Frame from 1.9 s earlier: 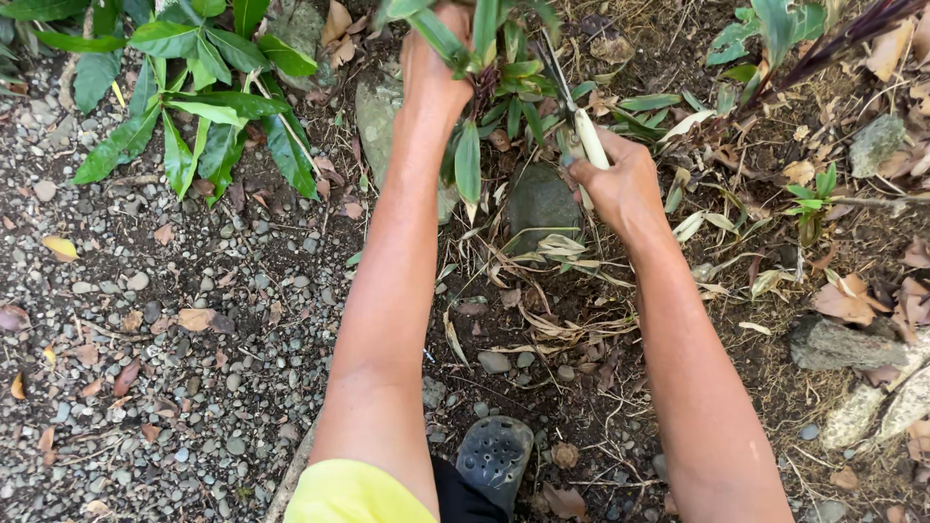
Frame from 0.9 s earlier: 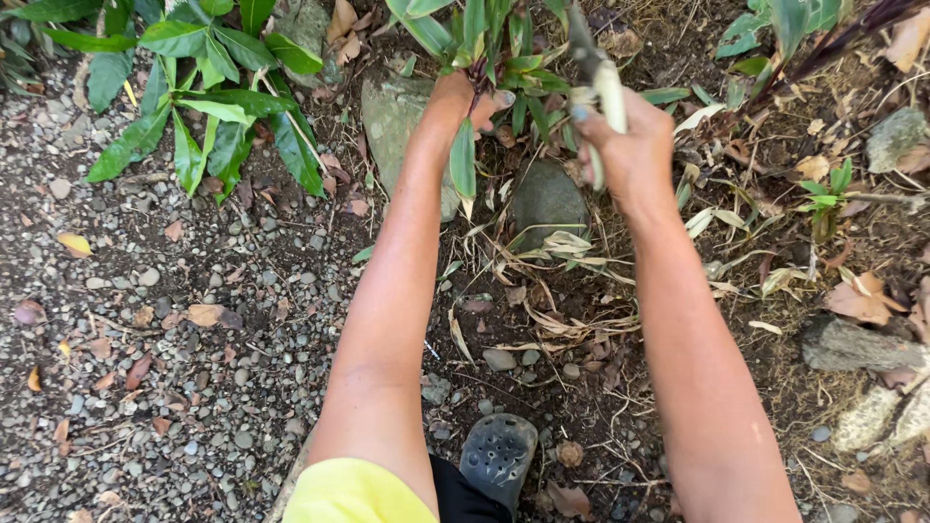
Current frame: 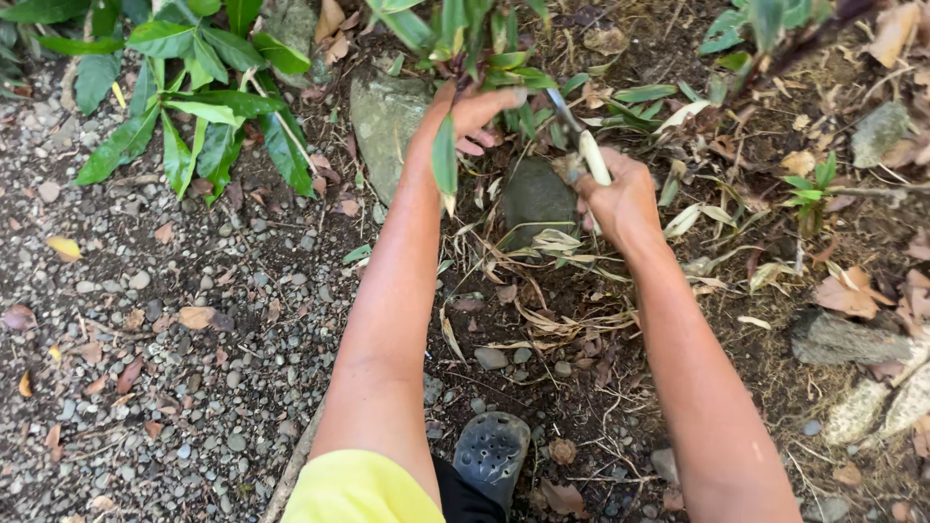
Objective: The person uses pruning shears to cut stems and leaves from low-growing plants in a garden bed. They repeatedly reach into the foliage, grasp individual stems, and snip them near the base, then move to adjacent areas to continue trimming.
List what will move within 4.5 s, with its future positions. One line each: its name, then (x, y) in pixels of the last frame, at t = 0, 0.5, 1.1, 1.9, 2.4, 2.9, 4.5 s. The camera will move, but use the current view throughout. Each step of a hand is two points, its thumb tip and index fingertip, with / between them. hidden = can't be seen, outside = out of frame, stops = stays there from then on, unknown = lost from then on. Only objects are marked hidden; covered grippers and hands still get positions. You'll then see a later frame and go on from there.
pruning shears with cream handles: (583, 139) (633, 207) (836, 263) (722, 95) (727, 57) (729, 62) outside
broad green veined leaf sprig: (725, 32) (725, 32) (725, 32) (666, 9) (620, 8) (582, 7) (723, 288)
left hand: (512, 101)/(491, 86) (556, 182)/(562, 180) (708, 149)/(702, 152) (703, 5)/outside (686, 9)/(677, 28) (693, 12)/(677, 22) outside
right hand: (576, 178)/(570, 160) (635, 249)/(637, 241) (840, 305)/(823, 298) (713, 134)/(701, 130) (712, 92)/(697, 92) (710, 89)/(703, 97) outside

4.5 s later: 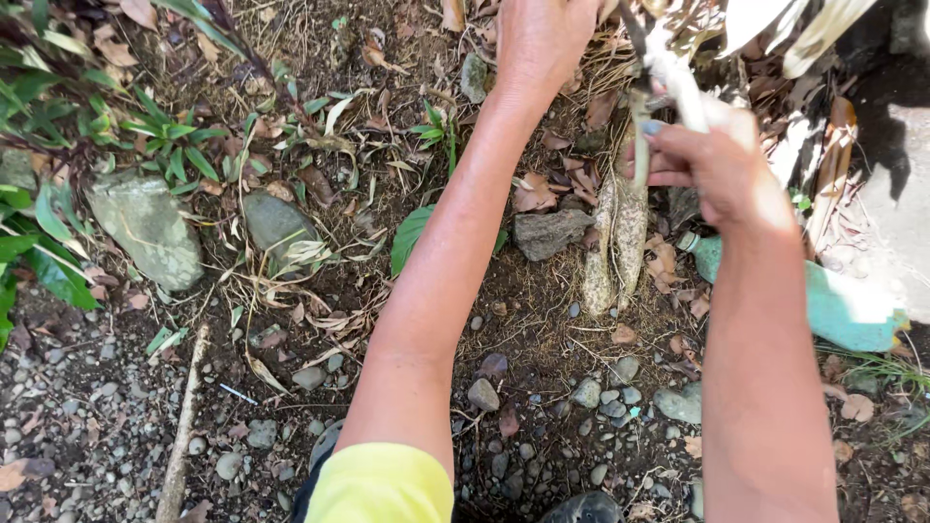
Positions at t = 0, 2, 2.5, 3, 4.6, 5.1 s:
pruning shears with cream handles: (657, 70) (658, 66) (651, 91) (609, 63) (652, 43) (607, 81)
right hand: (651, 130)/(650, 99) (656, 120)/(658, 120) (648, 141)/(640, 124) (597, 122)/(601, 84) (655, 105)/(657, 100) (606, 136)/(614, 84)

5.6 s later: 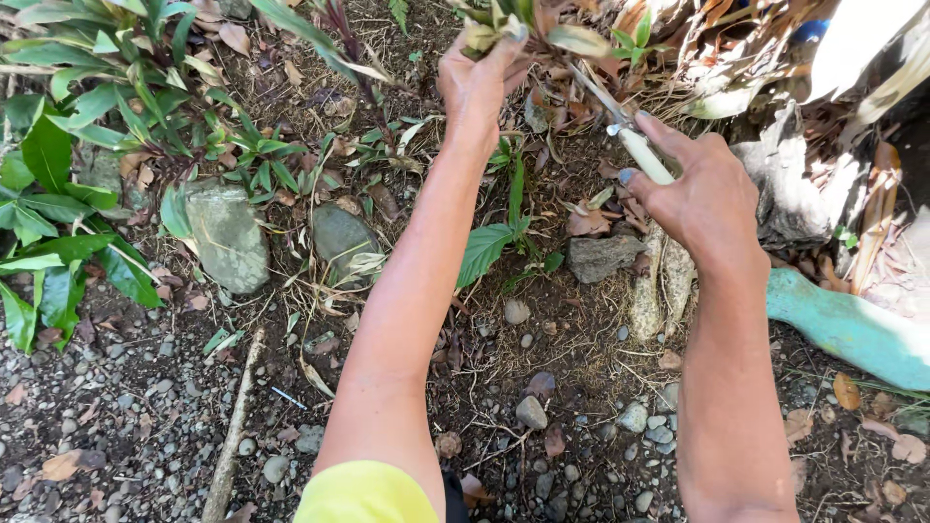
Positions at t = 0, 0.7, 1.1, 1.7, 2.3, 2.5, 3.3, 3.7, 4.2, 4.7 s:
pruning shears with cream handles: (623, 131) (588, 145) (617, 167) (588, 186) (597, 151) (616, 152) (637, 157) (610, 146) (611, 132) (603, 133)
bunch of withered yellowish leaves: (491, 29) (475, 76) (476, 89) (489, 75) (515, 81) (507, 71) (498, 63) (496, 45) (495, 30) (501, 23)
left hand: (519, 35)/(514, 21) (508, 77)/(503, 70) (505, 96)/(509, 86) (518, 74)/(521, 68) (534, 83)/(540, 71) (529, 72)/(534, 61) (528, 61)/(529, 51) (516, 52)/(522, 47) (517, 24)/(519, 24) (521, 13)/(521, 10)
right hand: (630, 182)/(646, 121) (600, 189)/(613, 140) (607, 219)/(630, 161) (582, 233)/(608, 170) (596, 197)/(617, 149) (617, 203)/(634, 152) (631, 202)/(648, 157) (601, 188)/(622, 150) (608, 184)/(624, 128) (611, 176)/(622, 135)

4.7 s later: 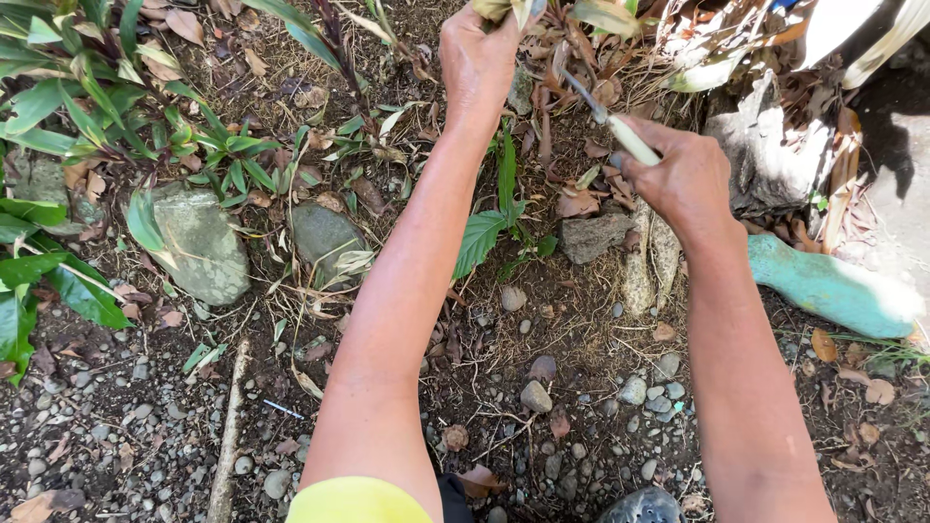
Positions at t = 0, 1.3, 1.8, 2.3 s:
pruning shears with cream handles: (607, 119) (623, 93) (639, 99) (640, 103)
left hand: outside (528, 11)/(533, 8) (523, 7)/(524, 29) (520, 12)/(526, 22)
right hand: (618, 162)/(627, 121) (631, 145)/(635, 103) (652, 156)/(662, 98) (660, 161)/(664, 101)

